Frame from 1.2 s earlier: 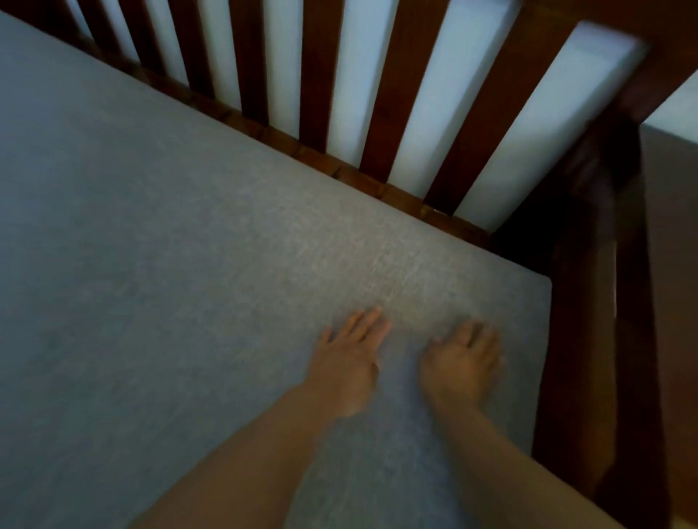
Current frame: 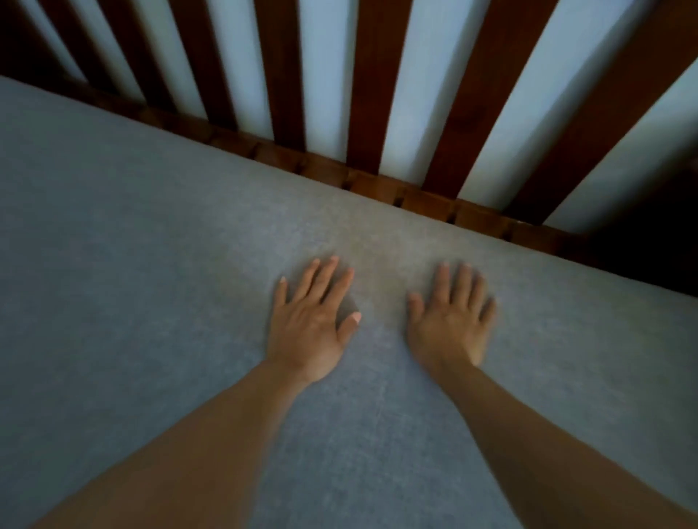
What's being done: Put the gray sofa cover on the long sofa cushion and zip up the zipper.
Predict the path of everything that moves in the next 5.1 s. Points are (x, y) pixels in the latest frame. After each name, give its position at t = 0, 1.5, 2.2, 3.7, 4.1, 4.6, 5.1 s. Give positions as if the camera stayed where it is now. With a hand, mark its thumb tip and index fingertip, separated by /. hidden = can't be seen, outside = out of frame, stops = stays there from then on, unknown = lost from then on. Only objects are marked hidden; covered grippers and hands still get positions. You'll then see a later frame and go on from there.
long gray sofa cushion: (316, 338) (316, 338) (316, 338) (216, 269) (234, 252) (316, 271) (342, 271)
left hand: (354, 311)/(345, 267) outside outside outside (1, 407)/(30, 329) outside/(226, 440) outside/(260, 440)
right hand: (417, 289)/(450, 259) outside outside outside (65, 438)/(37, 341) outside/(294, 479) outside/(327, 505)

